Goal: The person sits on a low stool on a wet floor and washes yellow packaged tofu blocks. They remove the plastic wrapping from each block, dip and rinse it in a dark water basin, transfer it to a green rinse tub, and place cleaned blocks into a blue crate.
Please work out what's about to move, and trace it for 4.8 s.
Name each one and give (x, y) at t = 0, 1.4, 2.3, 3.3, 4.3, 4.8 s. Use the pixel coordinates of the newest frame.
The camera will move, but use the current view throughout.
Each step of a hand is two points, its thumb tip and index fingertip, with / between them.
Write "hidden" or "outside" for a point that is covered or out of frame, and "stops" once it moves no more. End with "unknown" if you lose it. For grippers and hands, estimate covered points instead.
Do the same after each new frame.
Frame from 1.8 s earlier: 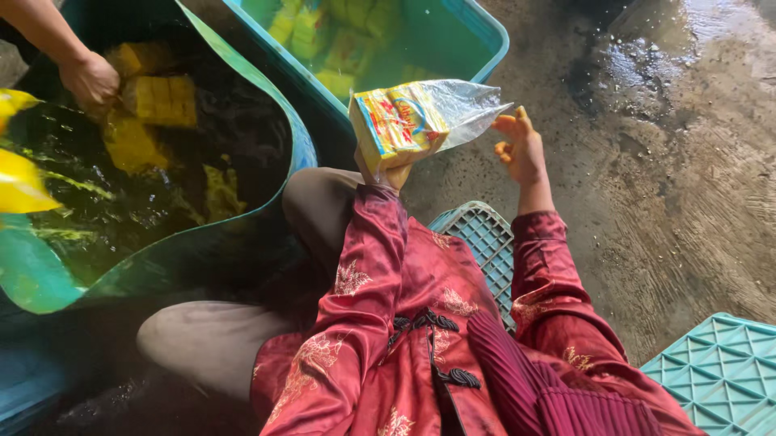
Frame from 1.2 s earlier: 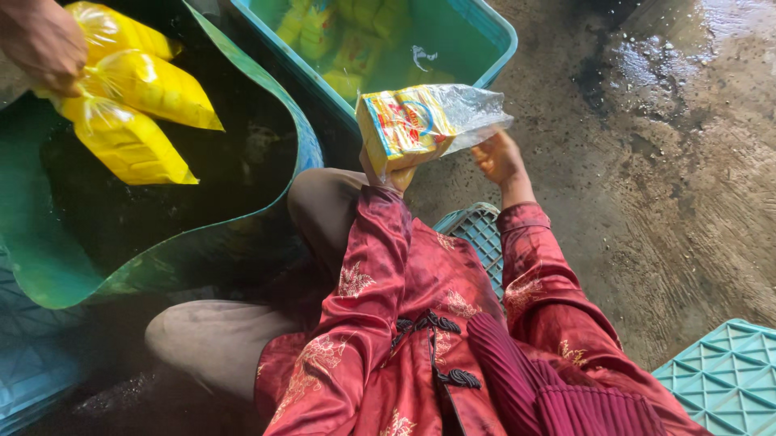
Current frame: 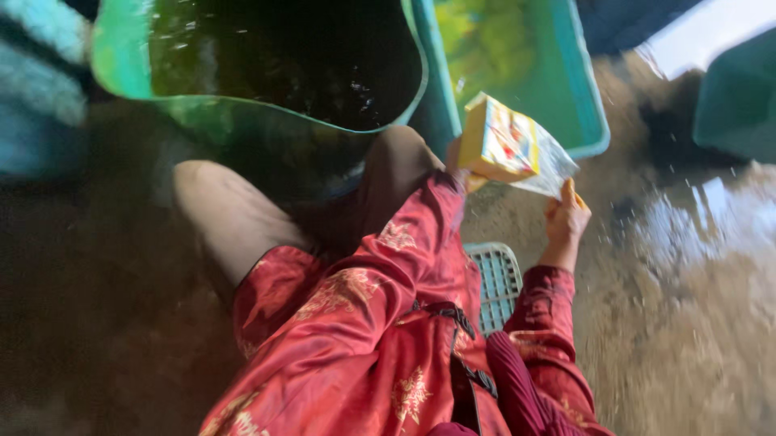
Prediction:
yellow tofu pack in printed plastic bag: (500, 142) (497, 144) (493, 144) outside (342, 125) (309, 69)
left hand: (478, 126)/(493, 118) (471, 131)/(484, 127) (469, 129)/(481, 126) outside (315, 80)/(312, 78) (291, 34)/(294, 32)
right hand: (572, 174)/(562, 186) (574, 179)/(518, 180) (566, 175)/(508, 170) outside (338, 78)/(334, 80) (330, 39)/(322, 35)

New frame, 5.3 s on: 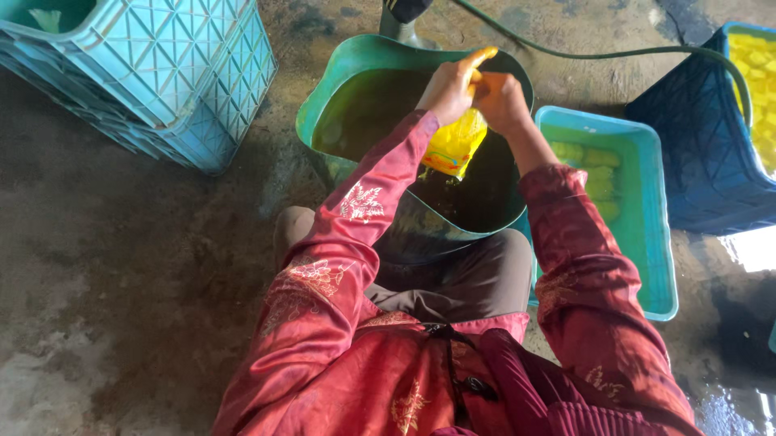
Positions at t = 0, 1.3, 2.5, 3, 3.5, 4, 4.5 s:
yellow tofu pack in printed plastic bag: (455, 143) (465, 144) (457, 149) (447, 150) (445, 150) (523, 133) (574, 115)
left hand: (479, 87)/(489, 50) (468, 87)/(470, 84) (476, 117)/(472, 114) (485, 116)/(478, 112) (477, 125)/(473, 118) (549, 118)/(543, 109) (556, 38)/(568, 39)
right hand: (463, 100)/(470, 85) (472, 94)/(487, 67) (449, 94)/(458, 81) (502, 118)/(492, 114) (507, 104)/(511, 126) (530, 147)/(526, 133) (563, 66)/(544, 65)

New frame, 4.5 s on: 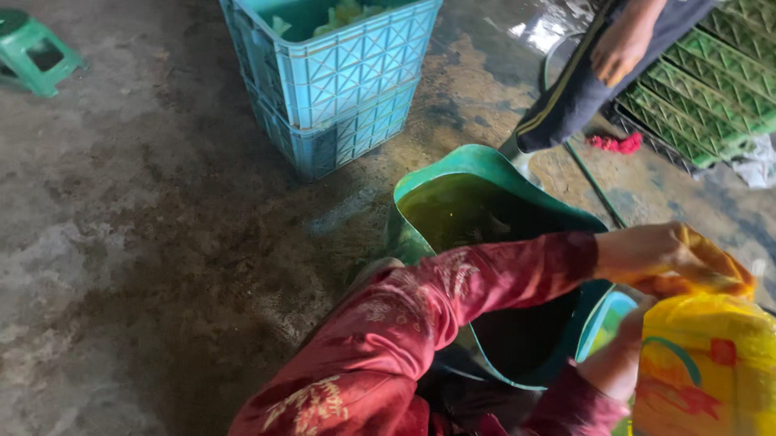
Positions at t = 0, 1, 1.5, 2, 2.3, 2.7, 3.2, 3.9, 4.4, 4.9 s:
yellow tofu pack in printed plastic bag: (703, 363) (506, 299) (505, 293) (505, 287) (507, 288) (501, 296) (491, 299) (488, 300) (493, 291) (497, 297)
left hand: (727, 285)/(737, 291) (520, 276)/(516, 275) (506, 283)/(502, 280) (504, 290)/(502, 285) (500, 286)/(503, 278) (499, 293)/(501, 284) (493, 291)/(497, 285) (498, 288)/(502, 281) (494, 285)/(501, 282) (500, 291)/(513, 287)
right hand: (707, 305)/(685, 291) (516, 280)/(517, 285) (504, 281)/(504, 278) (500, 288)/(501, 282) (505, 286)/(509, 276) (502, 292)/(499, 289) (496, 295)/(492, 293) (497, 296)/(498, 291) (496, 295)/(499, 293) (502, 298)/(501, 296)

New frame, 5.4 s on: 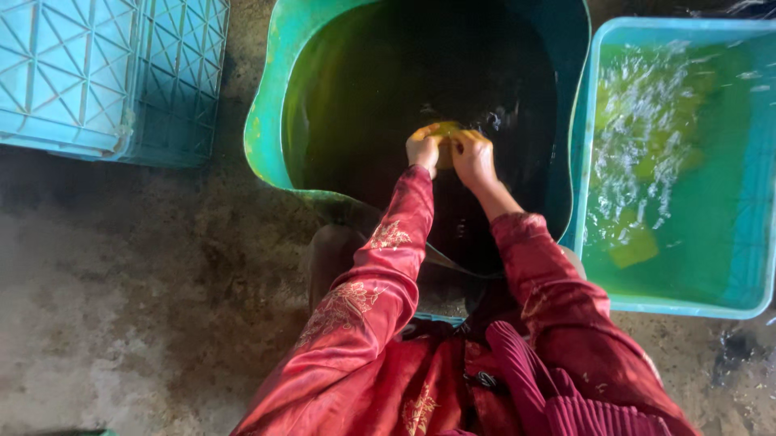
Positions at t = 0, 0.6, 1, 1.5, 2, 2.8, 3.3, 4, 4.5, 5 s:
yellow tofu pack in printed plastic bag: (445, 145) (452, 145) (458, 137) (468, 129) (462, 152) (450, 152) (561, 124) stops
left hand: (444, 126)/(444, 112) (453, 133)/(461, 125) (447, 142)/(458, 136) (452, 128)/(456, 122) (457, 124)/(460, 109) (451, 114)/(451, 100) (563, 204)/(570, 197) (612, 249)/(619, 234) (609, 240)/(609, 234) (611, 236)/(612, 232)
right hand: (450, 140)/(450, 133) (451, 142)/(447, 150) (446, 142)/(441, 144) (444, 140)/(449, 144) (451, 114)/(450, 140) (432, 134)/(438, 133) (622, 255)/(617, 249) (607, 216)/(609, 206) (581, 211)/(585, 212) (596, 224)/(599, 232)

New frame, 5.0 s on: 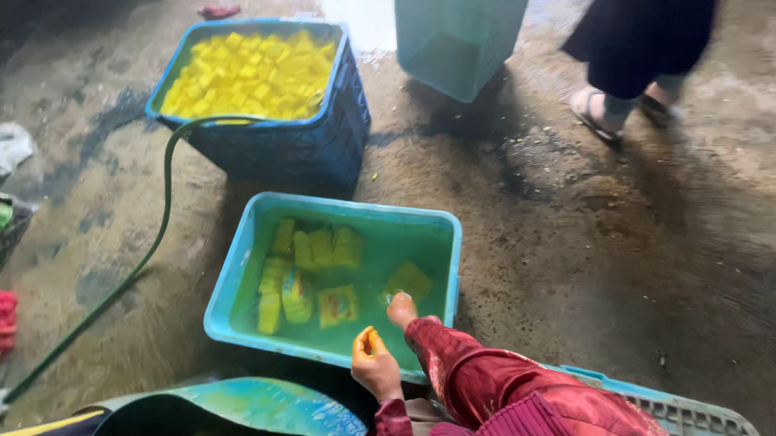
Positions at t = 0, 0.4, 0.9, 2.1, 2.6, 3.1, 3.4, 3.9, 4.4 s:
yellow tofu pack in printed plastic bag: (409, 283) (401, 304) (412, 316) (452, 298) (451, 309) (451, 320) (478, 314) (523, 292) (490, 301)
left hand: (373, 333)/(371, 329) (372, 331)/(370, 327) (380, 329)/(377, 325) (442, 281)/(452, 259) (440, 309)/(457, 285) (432, 312)/(454, 289) (452, 299)/(474, 285) (472, 307)/(455, 289) (456, 303)/(463, 288)
right hand: (386, 302)/(395, 297) (402, 318)/(404, 315) (395, 300)/(396, 302) (580, 218)/(573, 221) (561, 253)/(554, 255) (532, 278)/(521, 272) (502, 305)/(489, 292) (515, 334)/(514, 304) (518, 297)/(495, 291)

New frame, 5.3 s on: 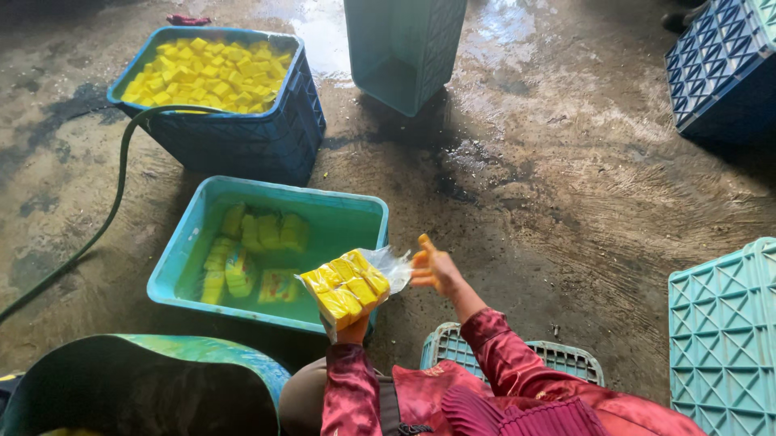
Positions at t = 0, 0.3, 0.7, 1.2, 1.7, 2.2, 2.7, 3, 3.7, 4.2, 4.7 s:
yellow tofu pack in printed plastic bag: (346, 287) (328, 276) (322, 277) (284, 275) (285, 270) (308, 292) (311, 304) (309, 303) (324, 282) (336, 285) (344, 290)
left hand: (324, 300)/(342, 278) (303, 288)/(323, 266) (294, 293)/(313, 269) (274, 288)/(288, 261) (361, 291)/(363, 305) (312, 287)/(314, 294) (316, 284)/(318, 290) (319, 284)/(321, 290) stops
right hand: (418, 249)/(411, 262) (387, 244)/(388, 244) (381, 228)/(381, 240) (320, 203)/(319, 205) (266, 260)/(257, 255) (290, 275)/(282, 273) (308, 290)/(300, 280) (307, 285)/(298, 267) (316, 266)/(322, 268) (343, 283)/(348, 284) (341, 288)/(345, 287)

